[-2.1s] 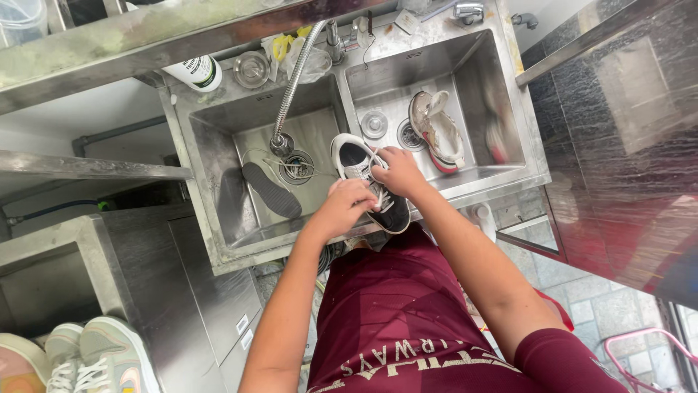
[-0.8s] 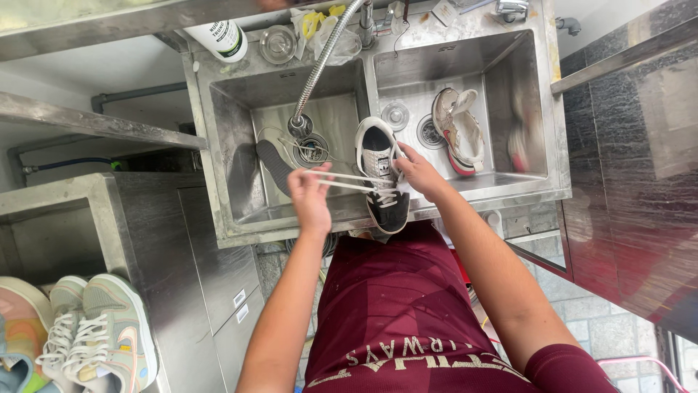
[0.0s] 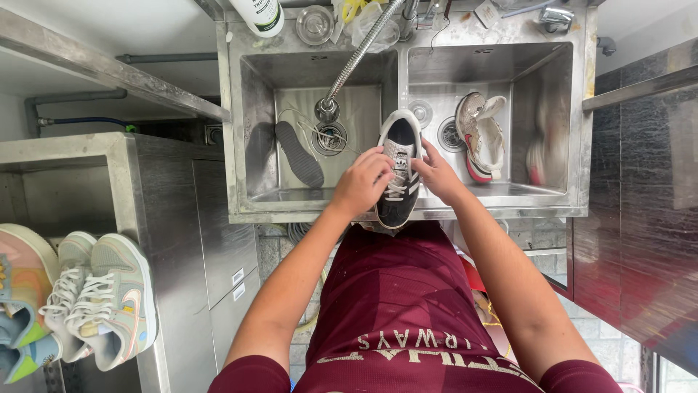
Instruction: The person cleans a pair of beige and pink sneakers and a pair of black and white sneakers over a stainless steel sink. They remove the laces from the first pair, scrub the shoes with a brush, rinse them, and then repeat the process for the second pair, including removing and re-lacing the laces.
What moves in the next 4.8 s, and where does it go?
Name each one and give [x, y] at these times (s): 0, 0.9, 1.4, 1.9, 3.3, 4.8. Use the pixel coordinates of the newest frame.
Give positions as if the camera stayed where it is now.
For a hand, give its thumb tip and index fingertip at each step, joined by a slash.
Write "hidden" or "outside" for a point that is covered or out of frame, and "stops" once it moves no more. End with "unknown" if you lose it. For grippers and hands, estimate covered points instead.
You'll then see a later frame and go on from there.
white shoelace: [395, 183] [390, 180] [390, 186] [412, 188] [446, 174] [402, 181]
left hand: [392, 175]/[387, 172] [397, 190]/[396, 165] [395, 193]/[386, 174] [395, 191]/[387, 174] [405, 194]/[401, 166] [397, 198]/[405, 170]
right hand: [412, 161]/[417, 139] [395, 190]/[396, 179] [399, 200]/[394, 195] [435, 201]/[425, 214] [511, 171]/[511, 170] [408, 192]/[406, 184]

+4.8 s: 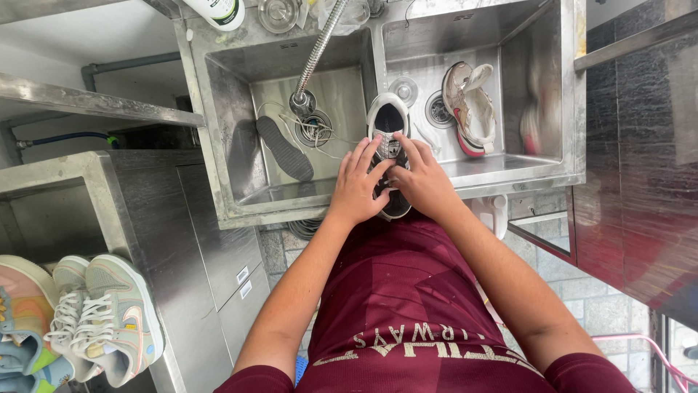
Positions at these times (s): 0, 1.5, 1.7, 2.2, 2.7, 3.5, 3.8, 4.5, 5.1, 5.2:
black and white sneaker: [389, 155] [388, 160] [389, 162] [388, 162] [383, 163] [390, 158] [386, 160] [379, 169] [378, 159] [380, 160]
white shoelace: [389, 175] [400, 174] [391, 179] [412, 168] [385, 174] [427, 151] [398, 179] [393, 186] [392, 175] [391, 177]
left hand: [386, 192]/[391, 163] [386, 182]/[381, 179] [388, 161]/[392, 165] [390, 179]/[386, 174] [382, 157]/[387, 157] [396, 188]/[389, 179] [400, 192]/[393, 184] [408, 194]/[397, 190] [407, 183]/[394, 182] [407, 183]/[391, 179]
right hand: [397, 185]/[393, 177] [422, 148]/[417, 152] [390, 189]/[398, 170] [444, 140]/[436, 144] [383, 188]/[389, 169] [424, 152]/[434, 133] [425, 173]/[436, 160] [419, 167]/[420, 161] [616, 379]/[574, 350] outside

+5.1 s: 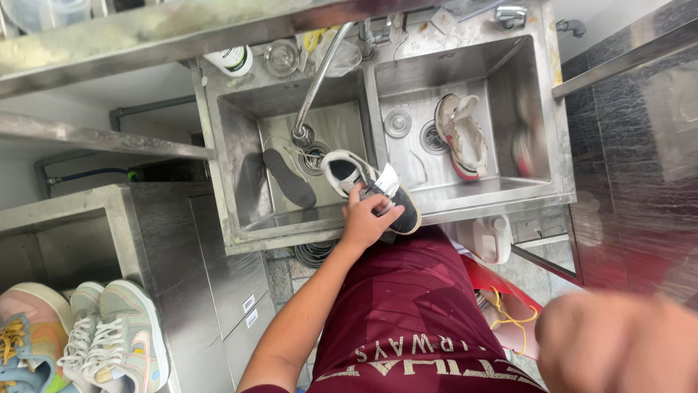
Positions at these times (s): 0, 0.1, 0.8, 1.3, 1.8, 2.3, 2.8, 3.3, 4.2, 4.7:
black and white sneaker: [372, 191] [373, 192] [384, 192] [375, 194] [355, 173] [344, 169] [339, 172] [335, 171] [347, 170] [340, 167]
white shoelace: [385, 205] [383, 207] [401, 204] [395, 200] [374, 193] [353, 202] [343, 206] [356, 181] [315, 223] [359, 179]
left hand: [399, 212]/[387, 212] [398, 212]/[384, 209] [419, 204]/[408, 204] [397, 205]/[395, 205] [376, 235]/[376, 237] [351, 235]/[362, 228] [310, 185]/[294, 176] [356, 182]/[342, 183] [263, 278]/[269, 275] [354, 181]/[337, 172]
right hand: [559, 380]/[523, 355] outside [481, 237]/[464, 232] [410, 184]/[405, 171] [394, 161]/[387, 147] [384, 161]/[377, 145] [375, 162]/[370, 145] [374, 163]/[370, 147] [385, 152]/[380, 142] [379, 161]/[375, 146]

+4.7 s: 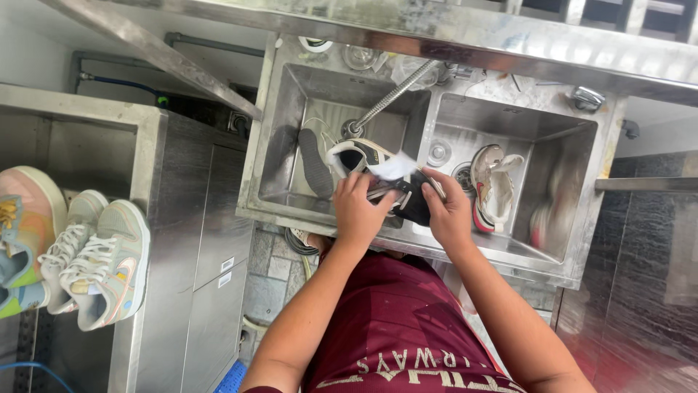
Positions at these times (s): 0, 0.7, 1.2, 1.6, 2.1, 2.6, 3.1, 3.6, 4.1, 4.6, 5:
black and white sneaker: [385, 180] [412, 172] [408, 178] [401, 197] [399, 200] [396, 199] [405, 182] [415, 187] [405, 195] [414, 195] [421, 195]
white shoelace: [399, 200] [374, 182] [415, 202] [403, 218] [382, 218] [384, 217] [368, 189] [352, 193] [339, 185] [341, 184] [404, 192]
left hand: [393, 199]/[381, 184] [334, 167]/[325, 151] [426, 210]/[418, 202] [408, 201]/[409, 213] [376, 200]/[365, 200] [365, 223]/[360, 229] [317, 161]/[331, 161] [263, 152]/[278, 150] [231, 141]/[299, 150] [305, 159]/[285, 155] [401, 219]/[397, 199]
right hand: [425, 190]/[427, 174] [456, 183]/[456, 167] [443, 190]/[447, 173] [420, 219]/[427, 187] [423, 221]/[420, 189] [418, 218]/[413, 190] [433, 202]/[439, 173] [445, 202]/[448, 175] [436, 206]/[438, 180] [451, 206]/[450, 178] [451, 203]/[455, 180]

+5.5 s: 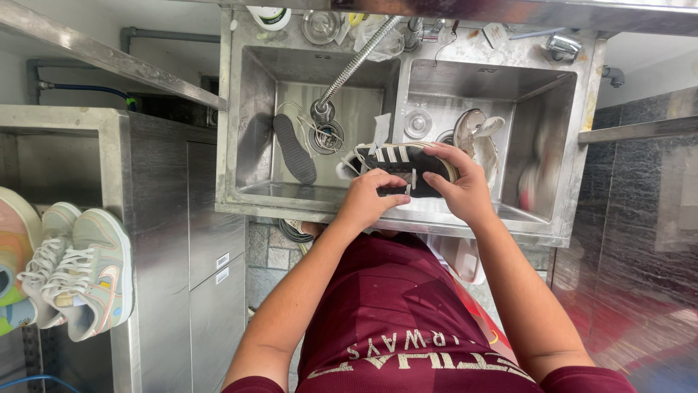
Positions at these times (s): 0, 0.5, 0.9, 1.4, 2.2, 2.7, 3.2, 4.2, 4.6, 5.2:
black and white sneaker: [397, 169] [391, 171] [390, 178] [392, 181] [389, 154] [412, 142] [403, 145] [401, 143] [396, 144] [391, 142]
white shoelace: [406, 183] [402, 182] [404, 188] [403, 190] [400, 169] [369, 201] [298, 163] [379, 191] [384, 173] [415, 204]
left hand: [407, 201]/[403, 185] [404, 198]/[397, 187] [391, 195]/[402, 188] [392, 195]/[392, 191] [407, 178]/[401, 179] [332, 250]/[293, 253] [221, 176]/[206, 176] [384, 195]/[376, 201] [409, 170]/[401, 159] [413, 201]/[405, 208]
right hand: [427, 178]/[427, 153] [420, 179]/[423, 154] [423, 181]/[422, 157] [423, 183]/[421, 159] [416, 172]/[422, 148] [447, 153]/[456, 133] [431, 161]/[440, 141] [433, 154]/[439, 135] [429, 157]/[437, 137] [421, 156]/[428, 136]

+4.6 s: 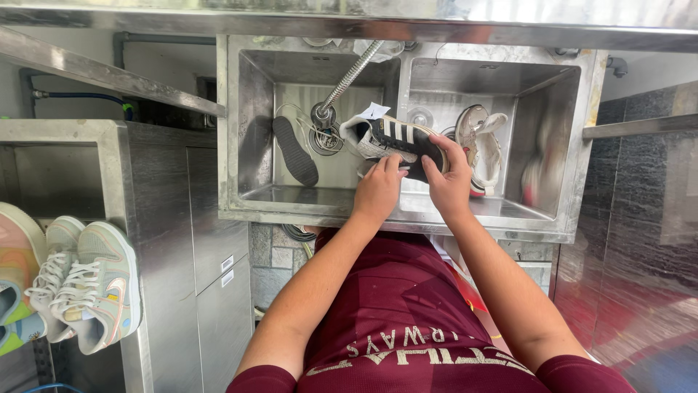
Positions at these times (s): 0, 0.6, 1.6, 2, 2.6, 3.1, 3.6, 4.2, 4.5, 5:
black and white sneaker: [393, 146] [387, 144] [404, 173] [357, 213] [344, 267] outside outside outside stops
white shoelace: [382, 175] [414, 206] [281, 145] stops
beige and pink sneaker: hidden hidden hidden hidden hidden hidden outside outside [662, 165] [386, 200]
left hand: [407, 172]/[398, 161] [411, 204]/[404, 212] [343, 170]/[332, 159] [308, 216]/[295, 194] [286, 342]/[311, 243] outside/[46, 173] outside outside [183, 190]/[250, 164] [365, 219]/[363, 190]
right hand: [426, 159]/[433, 139] [418, 157]/[425, 138] [445, 192]/[447, 167] [416, 225]/[405, 188] [418, 249]/[404, 180] [398, 289]/[397, 266] [653, 250]/outside outside [635, 186]/[680, 136] [429, 192]/[431, 173]

